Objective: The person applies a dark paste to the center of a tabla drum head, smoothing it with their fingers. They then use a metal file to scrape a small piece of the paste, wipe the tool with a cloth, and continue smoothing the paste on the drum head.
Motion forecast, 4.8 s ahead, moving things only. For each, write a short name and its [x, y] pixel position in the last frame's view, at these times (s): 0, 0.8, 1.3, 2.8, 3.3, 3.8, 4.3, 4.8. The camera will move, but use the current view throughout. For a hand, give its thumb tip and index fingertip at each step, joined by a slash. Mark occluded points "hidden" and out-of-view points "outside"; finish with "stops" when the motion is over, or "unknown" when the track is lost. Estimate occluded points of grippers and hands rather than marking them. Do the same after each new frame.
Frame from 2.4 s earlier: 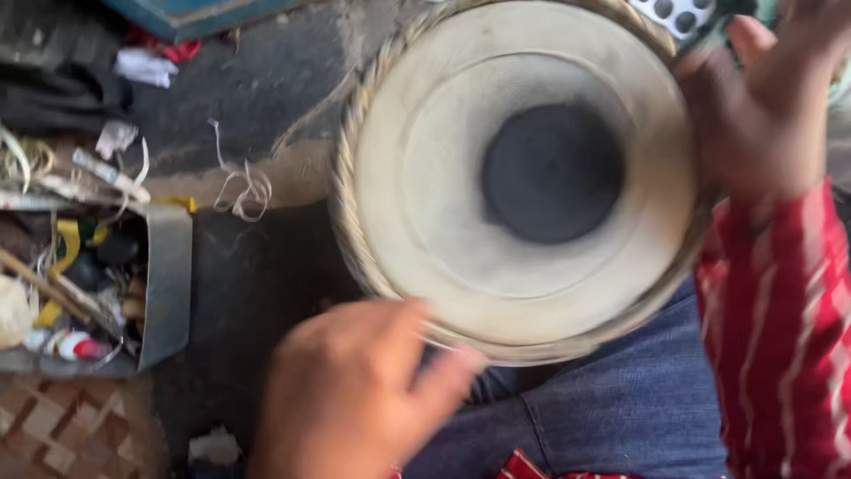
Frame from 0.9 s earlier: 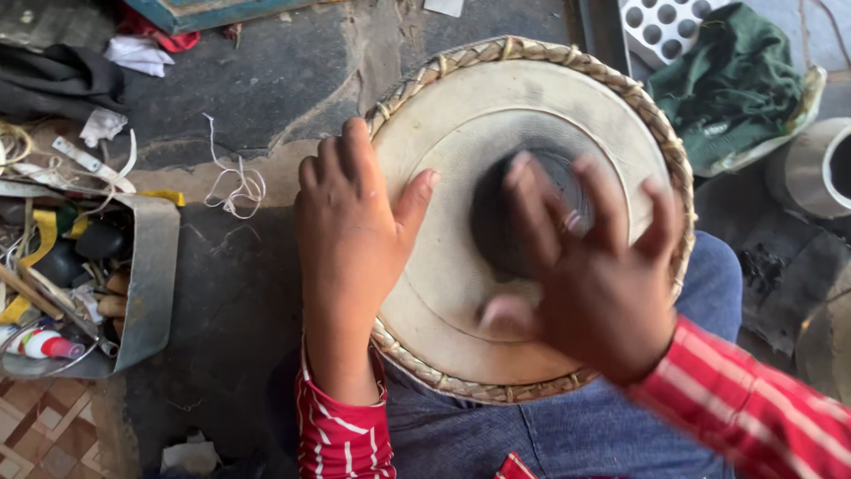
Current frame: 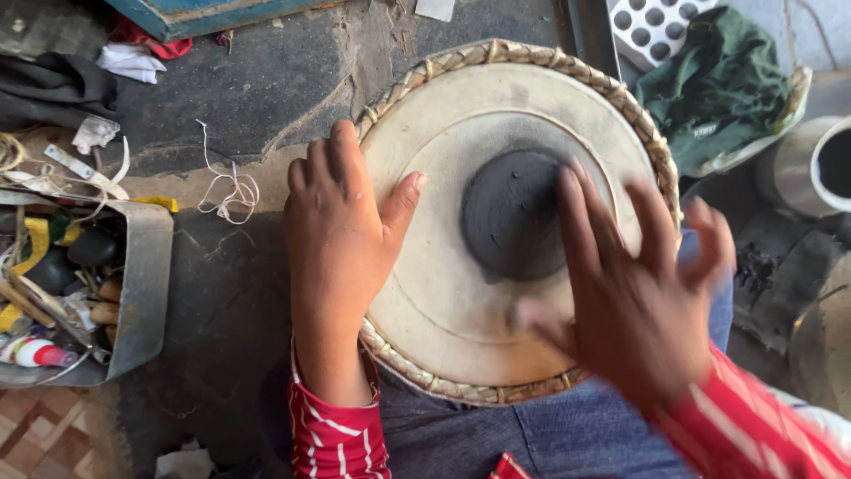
tabla drum with black center: [512, 221] [512, 219] [510, 219] [523, 213] [518, 216] [521, 213] [516, 216] [526, 245]
left hand: [421, 178]/[344, 122] [420, 173]/[343, 117] [416, 179]/[339, 124] [423, 166]/[363, 100] [423, 166]/[364, 84] [429, 164]/[373, 82] [424, 171]/[369, 93] [400, 187]/[361, 139]
right hand: [501, 302]/[570, 178] [492, 290]/[555, 163] [495, 360]/[575, 228] [465, 357]/[498, 215] [438, 300]/[493, 166] [479, 270]/[534, 150] [498, 322]/[553, 203] [478, 354]/[536, 227]

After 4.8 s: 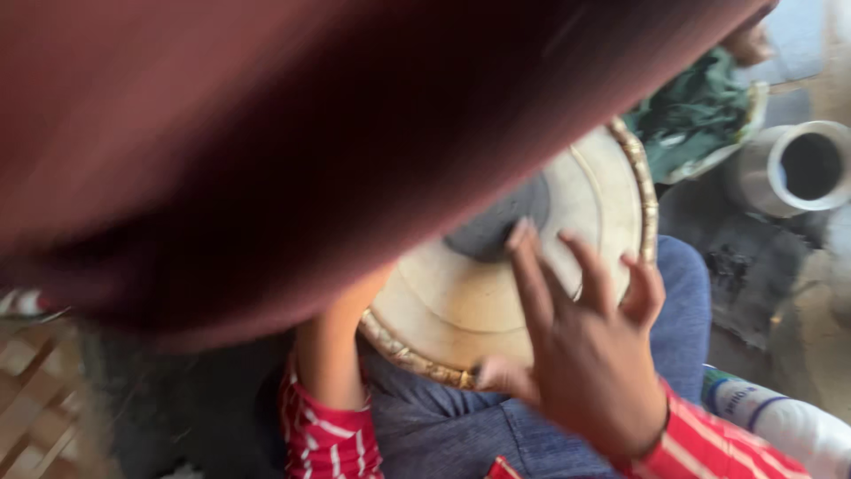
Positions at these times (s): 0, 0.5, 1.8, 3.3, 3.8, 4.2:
tabla drum with black center: [512, 253] [493, 216] stops
left hand: [388, 201]/[350, 156] [411, 175]/[355, 103] [407, 166]/[359, 104] [394, 172]/[349, 111] stops
right hand: [467, 357]/[517, 233] [437, 346]/[490, 210] [466, 269]/[518, 147] [442, 352]/[484, 211] [472, 362]/[526, 236] [471, 325]/[517, 188]

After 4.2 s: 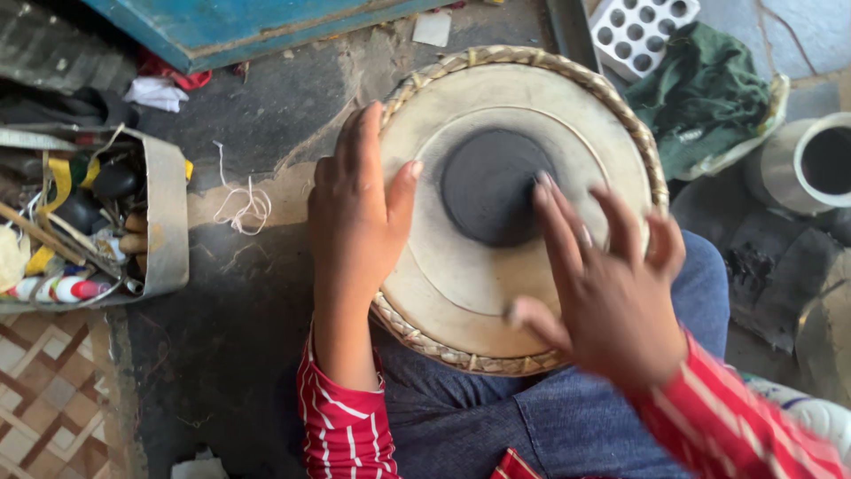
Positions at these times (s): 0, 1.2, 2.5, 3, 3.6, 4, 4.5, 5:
tabla drum with black center: [508, 209] [514, 203] [515, 204] [513, 202] [519, 195] stops
left hand: [414, 166]/[370, 102] [422, 162]/[376, 93] [423, 163]/[377, 98] [421, 162]/[376, 98] [427, 157]/[380, 93] [431, 157]/[382, 90] stops
right hand: [483, 309]/[529, 176] [494, 252]/[506, 140] [483, 264]/[516, 138] [541, 321]/[572, 189] [497, 399]/[515, 244] [467, 319]/[472, 184] [487, 379]/[507, 226] [508, 328]/[541, 186]

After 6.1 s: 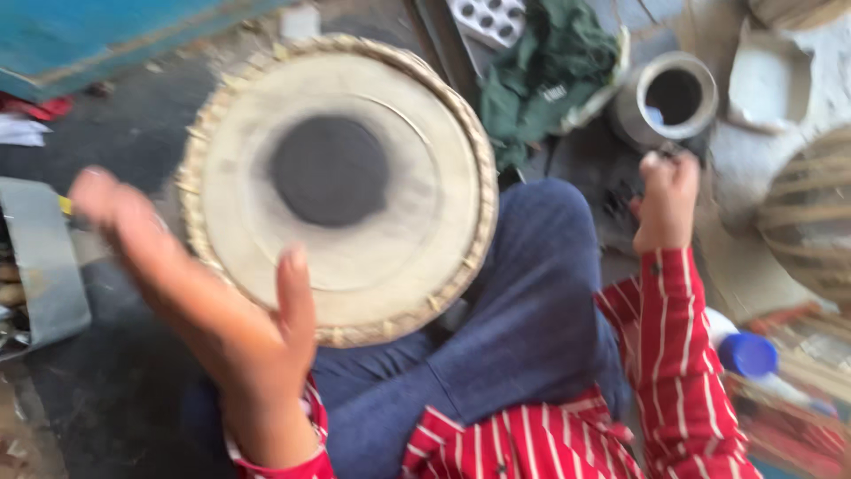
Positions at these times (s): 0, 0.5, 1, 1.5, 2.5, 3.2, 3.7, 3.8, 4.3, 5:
curved flat metal file: hidden [677, 278] [677, 278] [697, 200] [533, 276] [508, 294] [532, 296] [543, 294] [540, 301] [527, 300]
left hand: [305, 261]/[167, 229] [394, 319]/[323, 260] [371, 339]/[288, 307] [570, 346]/[550, 296] [540, 358]/[564, 358] [534, 372]/[553, 382] [553, 372]/[568, 375] [559, 379]/[576, 385] [554, 377]/[572, 379] [549, 374]/[568, 372]
right hand: [648, 163]/[658, 156] [753, 120]/[754, 110] [681, 203]/[668, 199] [783, 125]/[788, 116] [543, 305]/[508, 281] [511, 333]/[490, 333] [537, 245]/[518, 263] [555, 217]/[530, 226] [567, 248]/[544, 239] [689, 190]/[703, 196]

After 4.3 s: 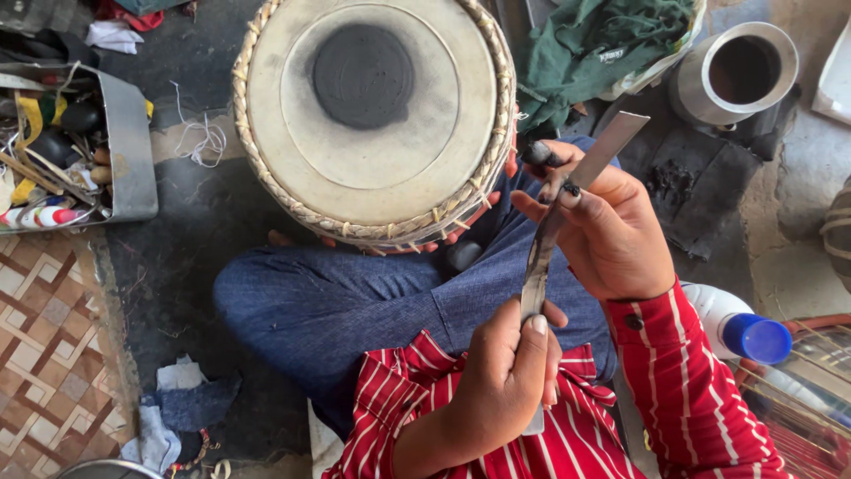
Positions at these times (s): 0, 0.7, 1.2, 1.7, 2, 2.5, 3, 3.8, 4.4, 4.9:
curved flat metal file: [544, 246] [536, 251] [534, 252] [534, 230] [627, 244] [596, 174] [548, 119] [617, 260] [615, 253] [591, 239]
left hand: [543, 319]/[562, 327] [540, 317]/[560, 321] [540, 316]/[558, 318] [538, 286]/[557, 292] [529, 279]/[530, 255] [483, 231]/[483, 211] [466, 211]/[463, 206] [488, 286]/[488, 266] [495, 291]/[492, 277] [479, 288]/[479, 268]
right hand: [576, 193]/[556, 181] [725, 154]/[739, 162] [698, 189]/[706, 184] [727, 206]/[672, 223] [717, 309]/[612, 336] [701, 333]/[593, 376] [677, 256]/[622, 339] [571, 239]/[564, 208] [576, 222]/[552, 217] [566, 208]/[538, 212]

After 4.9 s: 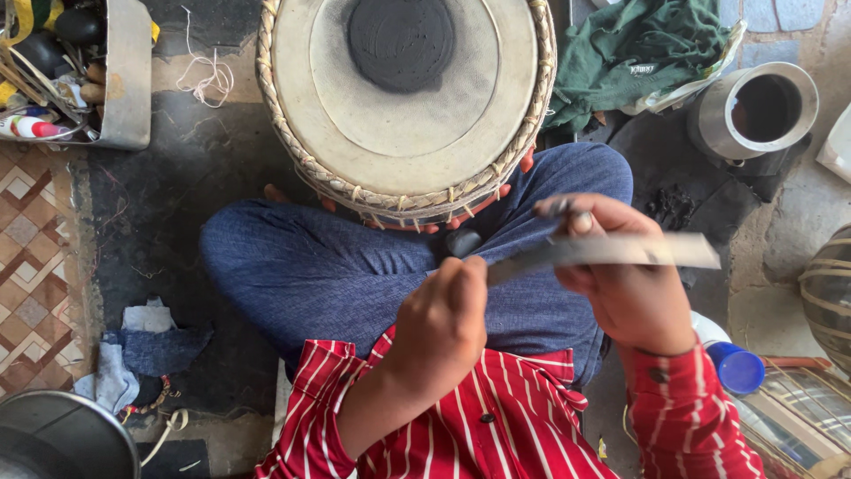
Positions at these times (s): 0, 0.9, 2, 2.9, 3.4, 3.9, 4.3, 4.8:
curved flat metal file: [592, 251] [512, 155] [593, 259] [513, 241] [520, 242] [518, 242] [524, 244] [526, 244]
left hand: [475, 281]/[478, 261] [432, 234]/[422, 201] [529, 310]/[502, 262] [473, 306]/[462, 268] [477, 307]/[467, 267] [474, 304]/[466, 263] [477, 304]/[471, 264] [487, 307]/[485, 267]
right hand: [576, 217]/[546, 215] [506, 293]/[483, 280] [653, 183]/[642, 176] [723, 186]/[720, 200] [708, 193]/[713, 203] [698, 206]/[706, 208] [682, 199]/[691, 191] [719, 173]/[716, 189]

